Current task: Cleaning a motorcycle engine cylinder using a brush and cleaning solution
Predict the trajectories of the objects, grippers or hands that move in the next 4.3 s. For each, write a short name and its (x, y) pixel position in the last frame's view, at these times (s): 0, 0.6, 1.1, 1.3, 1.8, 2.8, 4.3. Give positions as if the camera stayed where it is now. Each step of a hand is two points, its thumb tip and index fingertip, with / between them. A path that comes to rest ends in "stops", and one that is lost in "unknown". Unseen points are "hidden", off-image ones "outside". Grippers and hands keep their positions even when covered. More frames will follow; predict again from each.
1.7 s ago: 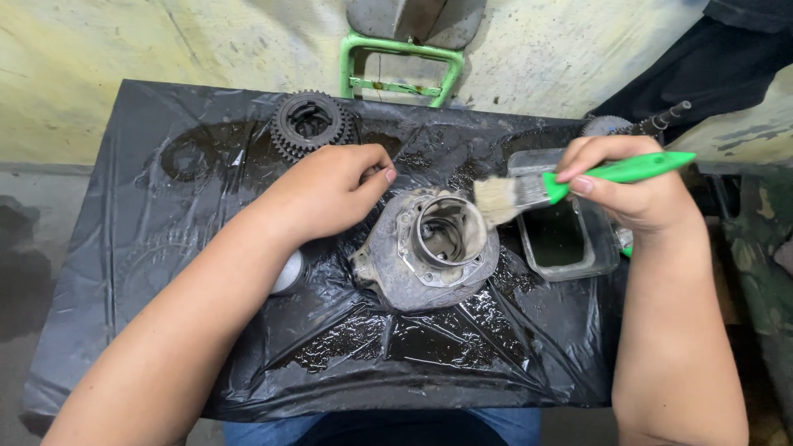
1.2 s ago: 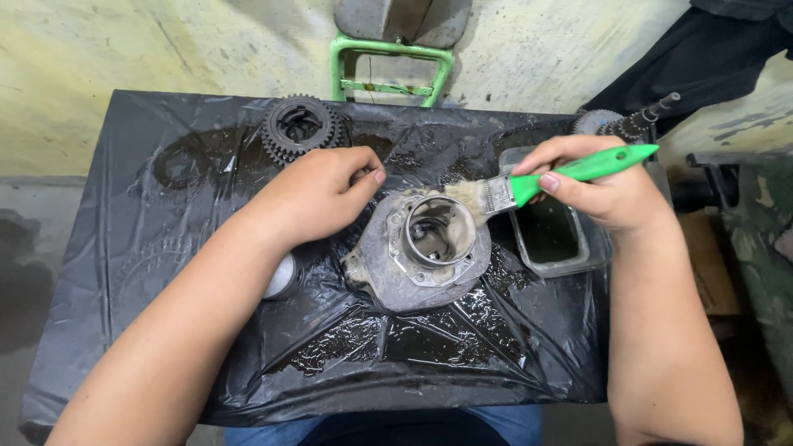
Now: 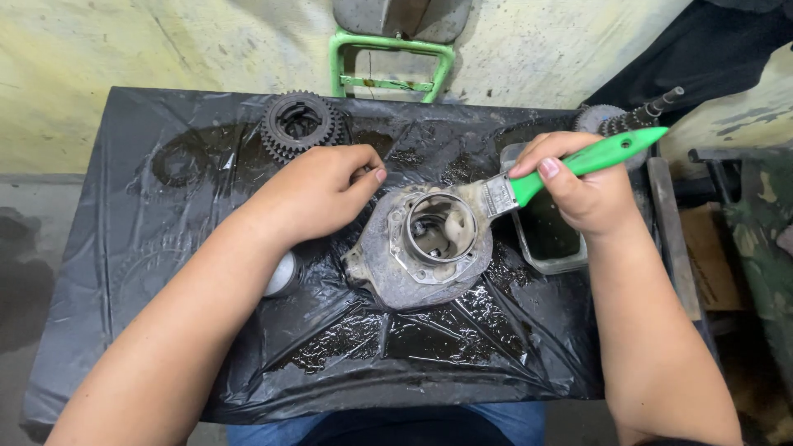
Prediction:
green-handled paintbrush with pale bristles: (558, 173) (558, 168) (552, 171) (563, 177) (550, 175) (564, 179) (539, 158)
left hand: (374, 172)/(380, 178) (374, 173)/(380, 178) (374, 174)/(380, 178) (374, 173)/(380, 178) (375, 175)/(378, 181) (374, 176)/(378, 179) (353, 156)/(358, 165)
right hand: (538, 160)/(518, 174) (558, 148)/(532, 166) (543, 152)/(520, 169) (542, 161)/(522, 186) (538, 155)/(515, 173) (540, 162)/(523, 190) (530, 126)/(506, 155)

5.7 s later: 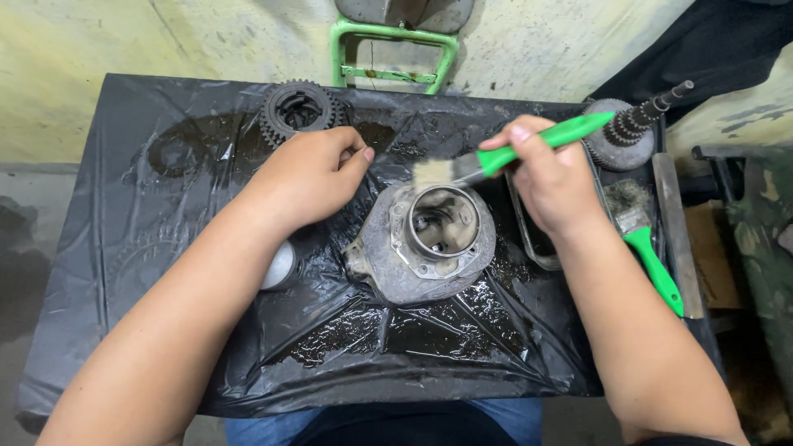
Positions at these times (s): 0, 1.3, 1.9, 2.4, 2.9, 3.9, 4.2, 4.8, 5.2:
green-handled paintbrush with pale bristles: (513, 152) (564, 156) (566, 179) (572, 178) (494, 301) (474, 323) (476, 321) (451, 338) (470, 319)
left hand: (359, 154)/(364, 160) (364, 156)/(365, 165) (363, 156)/(366, 165) (373, 158)/(366, 167) stops
right hand: (513, 128)/(498, 138) (559, 123)/(533, 156) (541, 153)/(528, 189) (551, 153)/(533, 182) (457, 303)/(457, 293) (427, 319)/(450, 310) (434, 305)/(464, 307) (408, 347)/(421, 322) (426, 303)/(459, 299)

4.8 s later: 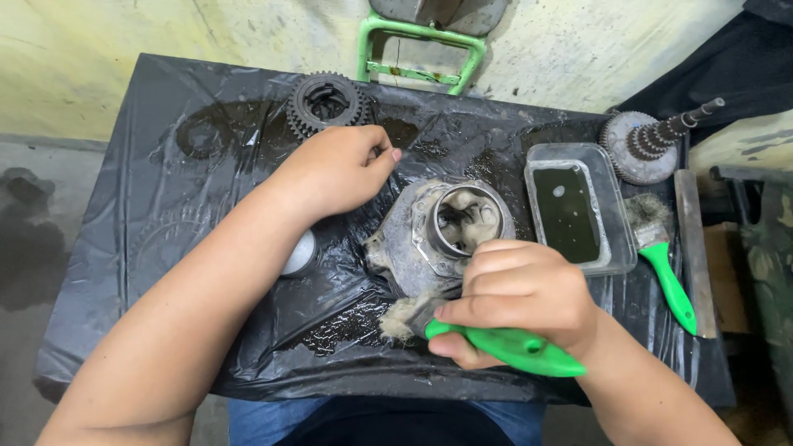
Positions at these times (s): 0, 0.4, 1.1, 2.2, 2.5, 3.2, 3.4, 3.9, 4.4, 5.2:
green-handled paintbrush with pale bristles: (471, 334) (490, 318) (493, 322) (479, 122) (495, 118) (483, 114) (494, 114) (493, 114) (486, 115) (483, 107)
left hand: (398, 155)/(386, 165) (399, 156)/(385, 166) (398, 150)/(384, 164) (380, 137)/(379, 150) (385, 139)/(382, 151) (382, 140)/(384, 152) (379, 135)/(385, 150) (381, 138)/(383, 152) stops
right hand: (427, 340)/(441, 317) (447, 299)/(479, 298) (450, 317)/(460, 314) (458, 100)/(526, 144) (481, 97)/(527, 135) (462, 95)/(475, 133) (484, 94)/(507, 132) (471, 102)/(482, 140) (470, 98)/(478, 137) (469, 84)/(485, 126)

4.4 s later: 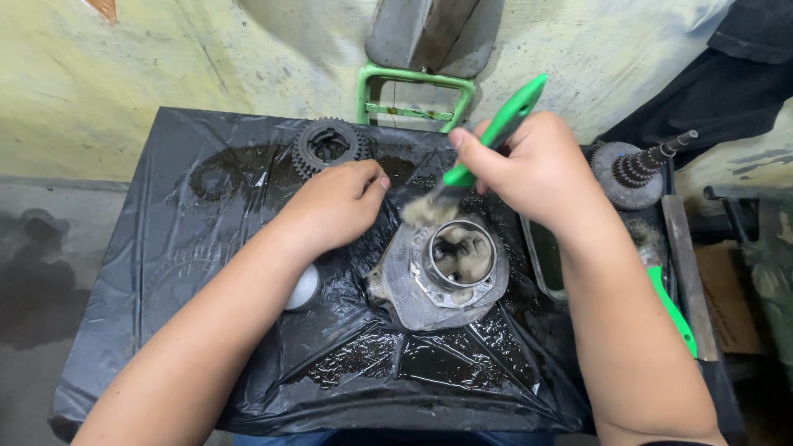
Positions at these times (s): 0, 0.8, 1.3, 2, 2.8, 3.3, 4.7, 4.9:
green-handled paintbrush with pale bristles: (475, 156) (471, 150) (462, 163) (484, 158) (489, 161) (477, 163) (475, 164) (497, 163)
right hand: (459, 141)/(468, 176) (457, 130)/(474, 166) (450, 148)/(464, 178) (478, 138)/(502, 172) (476, 144)/(497, 181) (466, 145)/(482, 184) (468, 137)/(486, 177) (486, 139)/(512, 174)

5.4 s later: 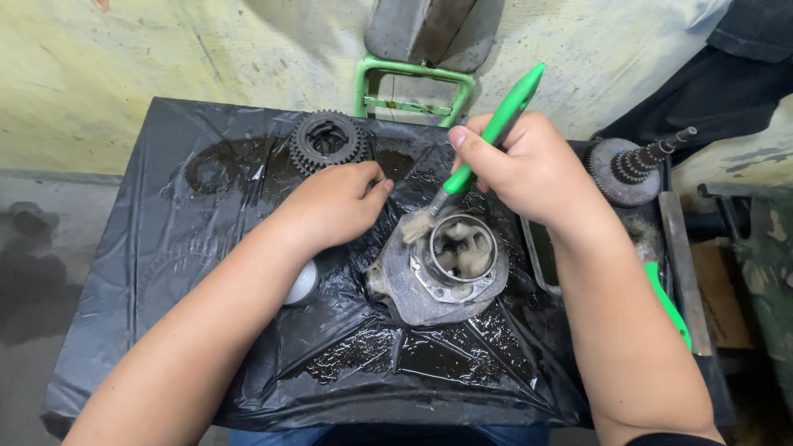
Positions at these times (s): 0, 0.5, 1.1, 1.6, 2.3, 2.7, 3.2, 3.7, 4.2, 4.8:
green-handled paintbrush with pale bristles: (473, 159) (464, 163) (474, 157) (463, 159) (469, 151) (476, 153) (408, 260) (411, 262) (406, 254) (405, 258)
right hand: (456, 135)/(457, 172) (450, 139)/(453, 173) (467, 134)/(489, 173) (454, 133)/(479, 175) (462, 136)/(482, 171) (469, 129)/(503, 166) (384, 255)/(412, 263) (385, 254)/(423, 259) (385, 235)/(424, 249) (379, 235)/(419, 249)

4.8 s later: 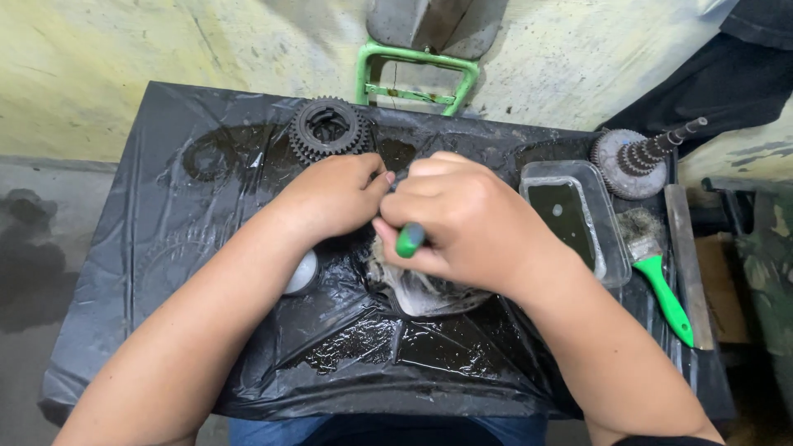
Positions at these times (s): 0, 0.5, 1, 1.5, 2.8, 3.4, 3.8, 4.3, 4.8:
green-handled paintbrush with pale bristles: (404, 248) (404, 239) (432, 194) (417, 291) (599, 219) (587, 217) (582, 214) (591, 223) (578, 216)
right hand: (378, 224)/(418, 239) (387, 222)/(435, 238) (420, 173)/(461, 192) (381, 289)/(429, 292) (580, 204)/(561, 208) (576, 194)/(549, 208) (581, 189)/(550, 206) (587, 196)/(554, 219) (574, 195)/(543, 198)

